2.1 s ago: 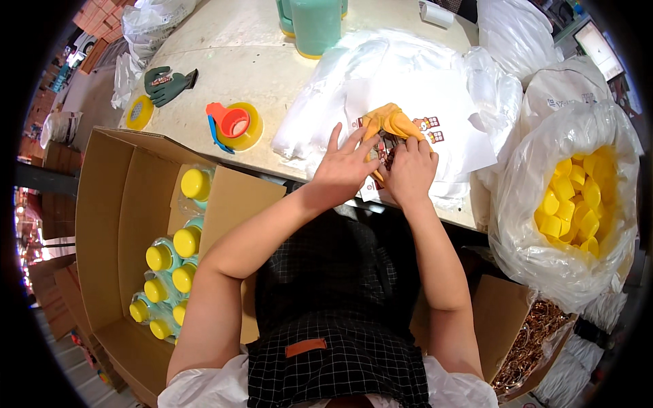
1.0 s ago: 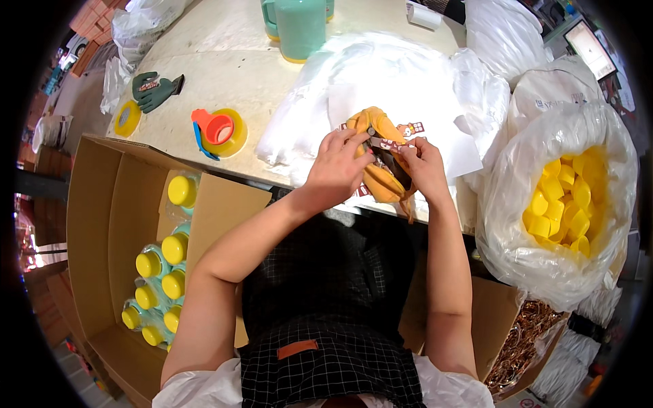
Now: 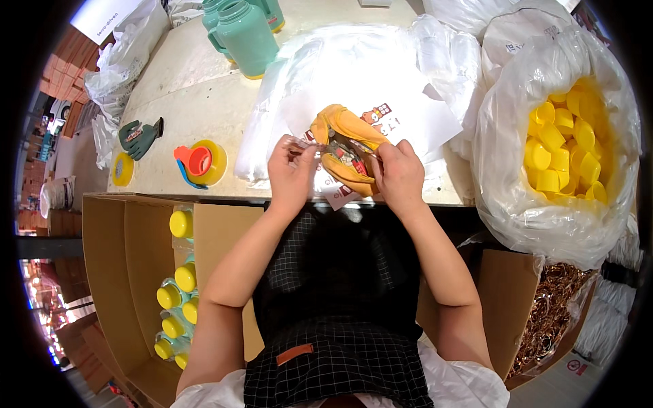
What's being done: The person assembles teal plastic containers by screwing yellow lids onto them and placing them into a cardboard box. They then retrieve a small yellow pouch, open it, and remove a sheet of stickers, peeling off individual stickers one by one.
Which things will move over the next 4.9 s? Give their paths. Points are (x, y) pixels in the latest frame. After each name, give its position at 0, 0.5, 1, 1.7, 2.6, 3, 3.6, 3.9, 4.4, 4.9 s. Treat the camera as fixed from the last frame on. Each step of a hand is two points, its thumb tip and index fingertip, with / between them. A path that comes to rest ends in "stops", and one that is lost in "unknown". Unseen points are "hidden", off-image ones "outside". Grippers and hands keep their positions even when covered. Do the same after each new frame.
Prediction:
bear sticker strip with clear backing: (304, 145) (320, 183) hidden hidden hidden hidden hidden hidden hidden hidden
left hand: (317, 151)/(313, 151) (327, 186)/(329, 179) (335, 192)/(338, 183) (354, 192)/(352, 181) (340, 192)/(341, 187) (360, 183)/(359, 178) (361, 188)/(361, 182) (359, 189)/(363, 185) (329, 192)/(333, 185) (331, 191)/(332, 182)
right hand: (374, 158)/(382, 159) (366, 183)/(379, 166) (369, 180)/(391, 138) (394, 133)/(397, 144) (388, 135)/(394, 145) (388, 138)/(392, 146) (370, 128)/(375, 125) (377, 113)/(380, 113) (373, 123)/(377, 121) (372, 122)/(378, 121)

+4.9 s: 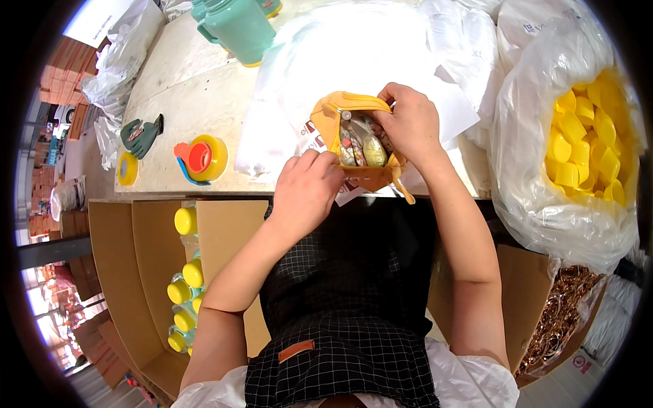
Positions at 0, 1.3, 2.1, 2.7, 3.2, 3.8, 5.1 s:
yellow zip pouch: (357, 139) (372, 63) (219, 118) (221, 111) (221, 111) (237, 81) (385, 86)
white sheet of bear stickers: (313, 137) (313, 137) (313, 137) (365, 138) (369, 133) stops
bear sticker strip with clear backing: hidden (322, 139) (303, 166) (313, 169) (318, 165) (332, 170) (398, 203)
bear sticker: hidden (356, 172) (356, 172) (358, 186) (355, 189) (362, 178) (362, 178)
bear sticker: hidden (346, 155) (346, 155) (348, 169) (340, 177) (350, 161) (350, 161)
left hand: (334, 185)/(336, 176) (320, 137)/(324, 143) (303, 167)/(311, 172) (311, 171)/(319, 171) (324, 173)/(328, 175) (332, 173)/(334, 176) (370, 202)/(368, 200)
right hand: (378, 109)/(385, 107) (394, 81)/(403, 79) (232, 92)/(232, 90) (408, 170)/(415, 169) (296, 136)/(297, 122) (272, 55)/(280, 49) (402, 194)/(401, 198)

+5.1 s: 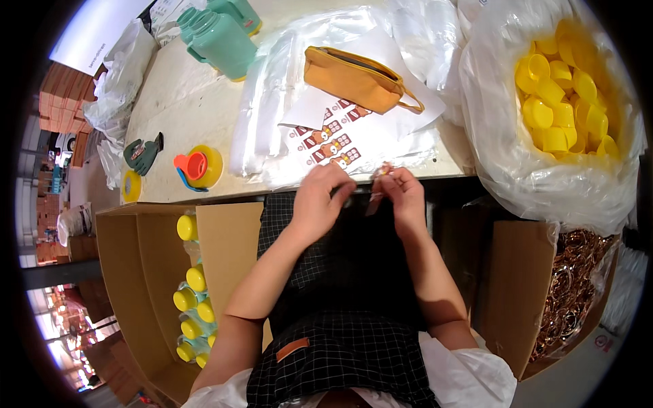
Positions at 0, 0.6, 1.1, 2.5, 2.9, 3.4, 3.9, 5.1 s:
bear sticker strip with clear backing: (379, 186) (366, 165) (367, 166) (365, 183) (366, 183) (367, 200) (363, 205) (361, 226)
bear sticker: (344, 159) (348, 154) (348, 157) (356, 216) (356, 216) (354, 227) (351, 235) (333, 208)
left hand: (350, 186)/(348, 185) (349, 153)/(356, 142) (350, 152)/(348, 147) (337, 204)/(325, 205) (339, 205)/(326, 203) (339, 213)/(332, 207) (341, 220)/(335, 223) (327, 227)/(328, 225)
right hand: (381, 176)/(381, 181) (371, 157)/(370, 160) (373, 158)/(372, 163) (363, 185)/(364, 190) (365, 186)/(363, 188) (366, 200)/(365, 196) (360, 211)/(360, 204) (355, 233)/(367, 218)

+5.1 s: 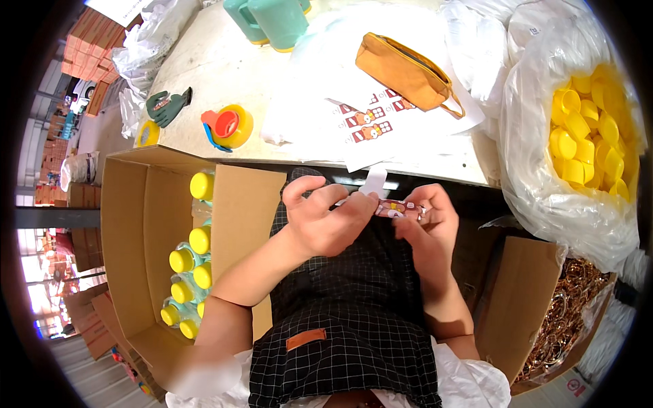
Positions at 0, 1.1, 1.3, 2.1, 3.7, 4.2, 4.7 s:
bear sticker strip with clear backing: (400, 208) (390, 205) (388, 205) (378, 207) (383, 201) (381, 198) (405, 164)
bear sticker: (375, 186) (362, 215) (360, 221) (350, 202) hidden hidden hidden
left hand: (363, 204)/(368, 201) (354, 203)/(364, 195) (349, 206)/(361, 199) (348, 211)/(352, 206) (357, 207)/(363, 198) (356, 210)/(366, 196) (378, 140)/(382, 122)
right hand: (394, 214)/(407, 201) (375, 205)/(377, 203) (372, 207)/(373, 203) (366, 209)/(365, 199) (382, 203)/(382, 200) (381, 197)/(379, 201) (414, 161)/(409, 158)

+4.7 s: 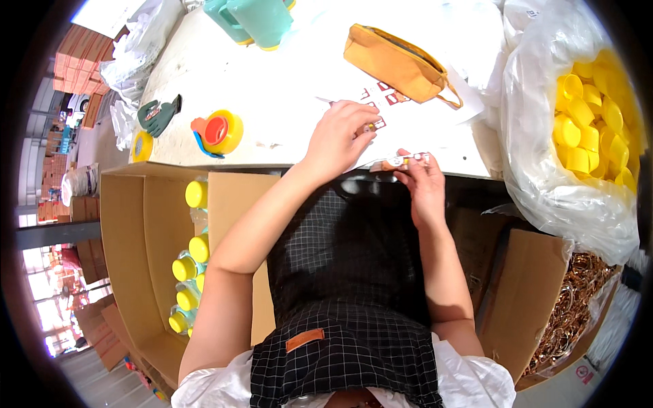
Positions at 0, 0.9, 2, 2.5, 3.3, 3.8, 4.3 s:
bear sticker strip with clear backing: (402, 161) (385, 135) (401, 168) (405, 178) (415, 194) (410, 197) hidden
bear sticker: (373, 125) (373, 124) (363, 197) (373, 201) (399, 198) (396, 200) (402, 209)
left hand: (371, 138)/(374, 119) (377, 119)/(382, 110) (349, 178)/(346, 170) (360, 183)/(356, 166) (387, 175)/(379, 164) (384, 176)/(375, 163) (394, 195)/(391, 187)
right hand: (411, 158)/(406, 154) (394, 133)/(392, 122) (414, 162)/(405, 162) (404, 177)/(402, 169) (392, 187)/(391, 179) (387, 190)/(390, 183) (389, 197)/(395, 194)

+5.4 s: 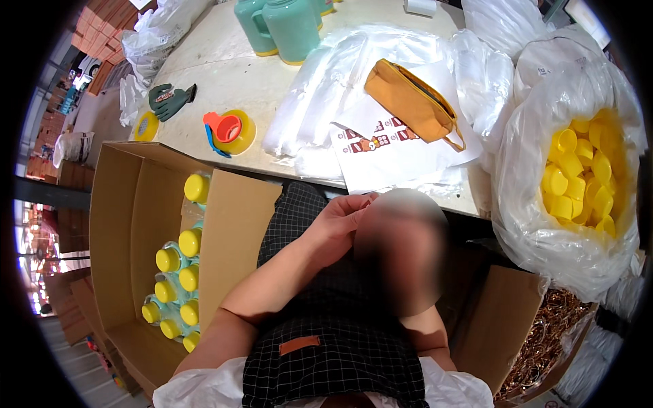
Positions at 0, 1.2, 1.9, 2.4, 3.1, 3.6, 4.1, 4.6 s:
bear sticker strip with clear backing: hidden (373, 232) (387, 222) (394, 220) (396, 227) (397, 222) (394, 222) (388, 223)
bear sticker: hidden (391, 210) (369, 231) (373, 232) (366, 228) (365, 220) (363, 224) (367, 228)
left hand: (375, 206)/(380, 218) (362, 209)/(365, 207) (354, 232)/(355, 226) (363, 236)/(364, 233) (366, 232)/(361, 227) (368, 223)/(367, 227) (368, 228)/(372, 234) (371, 231)/(373, 230)
right hand: (396, 229)/(378, 224) (381, 223)/(397, 205) (384, 237)/(391, 234) (387, 228)/(380, 223) (388, 237)/(382, 233) (386, 231)/(381, 228) (407, 220)/(395, 226) (395, 216)/(385, 218)

